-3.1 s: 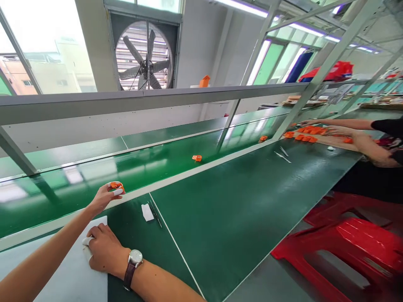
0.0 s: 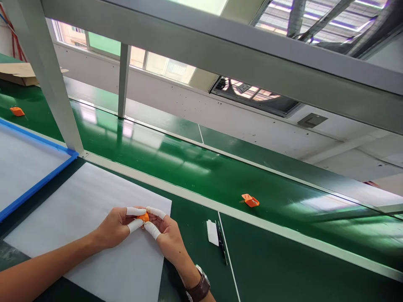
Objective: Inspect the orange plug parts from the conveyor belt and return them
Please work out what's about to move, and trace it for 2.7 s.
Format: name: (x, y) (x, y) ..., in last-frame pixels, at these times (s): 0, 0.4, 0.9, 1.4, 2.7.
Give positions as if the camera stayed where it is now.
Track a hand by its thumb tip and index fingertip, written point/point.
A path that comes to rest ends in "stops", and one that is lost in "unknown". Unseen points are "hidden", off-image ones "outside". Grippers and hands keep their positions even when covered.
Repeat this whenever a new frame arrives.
right hand: (144, 223)/(146, 209) (146, 223)/(145, 209) (147, 224)/(144, 209) (146, 224)/(144, 212) (157, 224)/(146, 212)

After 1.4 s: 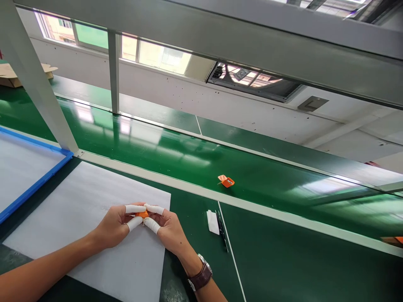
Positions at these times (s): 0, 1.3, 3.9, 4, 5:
orange plug part: (142, 214) (144, 214) (91, 138) stops
orange plug part: (227, 182) (227, 182) (227, 182) (227, 182) (161, 208)
right hand: (144, 219)/(142, 207) (155, 217)/(143, 207) (157, 215)/(145, 207) (156, 214)/(145, 208) (160, 207)/(157, 193)

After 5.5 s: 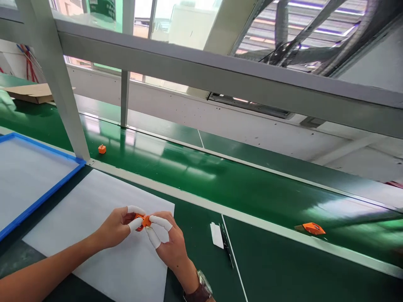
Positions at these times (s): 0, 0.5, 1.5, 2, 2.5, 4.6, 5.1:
orange plug part: (142, 221) (139, 215) (143, 217) (144, 214) (144, 211) (103, 149) (103, 149)
left hand: (143, 222)/(149, 216) (144, 221)/(151, 213) (143, 227)/(152, 215) (143, 217)/(148, 209) (144, 218)/(144, 204) unknown
right hand: (151, 227)/(149, 219) (151, 226)/(147, 217) (146, 227)/(145, 213) (157, 219)/(154, 207) (156, 218)/(151, 212) unknown

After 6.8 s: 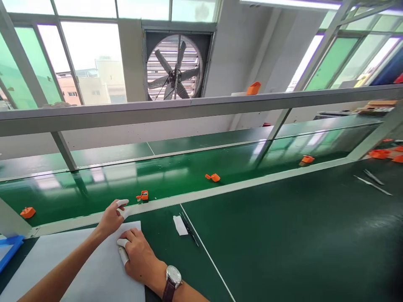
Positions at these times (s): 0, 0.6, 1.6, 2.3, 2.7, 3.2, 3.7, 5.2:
orange plug part: (144, 195) (132, 203) (90, 263) (90, 264) (98, 257) (100, 261) (104, 261) (113, 257)
left hand: (131, 211)/(130, 204) (135, 204)/(131, 198) (105, 266)/(112, 254) (102, 262)/(110, 250) (104, 260)/(112, 243) (103, 255)/(113, 245) (101, 253)/(112, 244) (105, 252)/(112, 244)
right hand: (125, 254)/(117, 247) (126, 258)/(119, 247) (112, 263)/(103, 255) (114, 265)/(102, 257) (116, 258)/(108, 250) (113, 267)/(98, 258) (113, 264)/(102, 257) (122, 249)/(116, 235)

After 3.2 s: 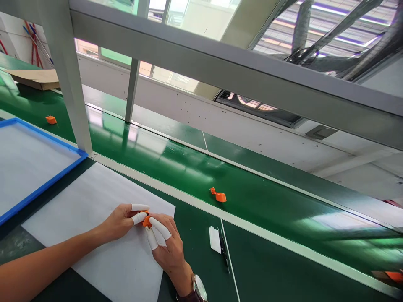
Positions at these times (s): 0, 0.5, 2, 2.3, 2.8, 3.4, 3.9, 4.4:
orange plug part: (146, 219) (146, 218) (144, 214) (138, 205) (137, 157) (122, 151) stops
orange plug part: (220, 197) (220, 197) (220, 197) (220, 197) (220, 197) (214, 192) (246, 275) (154, 227)
left hand: (147, 214)/(153, 208) (147, 212)/(153, 208) (148, 212)/(153, 207) (147, 218)/(147, 200) (148, 160)/(145, 157) (176, 175)/(172, 171) (157, 220)/(155, 212) (142, 225)/(151, 215)
right hand: (152, 229)/(150, 219) (151, 226)/(149, 217) (160, 218)/(159, 203) (157, 216)/(153, 209) (157, 217)/(152, 213) (157, 218)/(152, 209) (170, 209)/(160, 205) (151, 228)/(145, 219)

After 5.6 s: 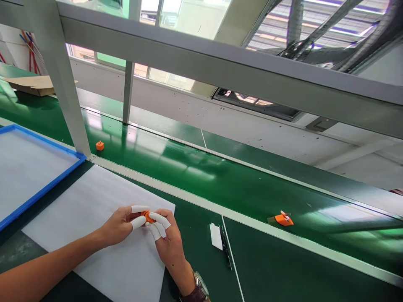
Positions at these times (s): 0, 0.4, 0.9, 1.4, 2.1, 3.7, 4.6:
orange plug part: (147, 217) (146, 219) (149, 218) (150, 219) (146, 209) (129, 154) (129, 154)
left hand: (147, 218)/(154, 209) (143, 222)/(153, 210) (144, 223)/(154, 211) (146, 218)/(152, 211) (150, 212)/(149, 203) (146, 199)/(155, 198) (145, 194)/(157, 194)
right hand: (151, 223)/(149, 215) (149, 223)/(150, 207) (147, 223)/(147, 209) (154, 219)/(152, 207) (156, 218)/(151, 211) unknown

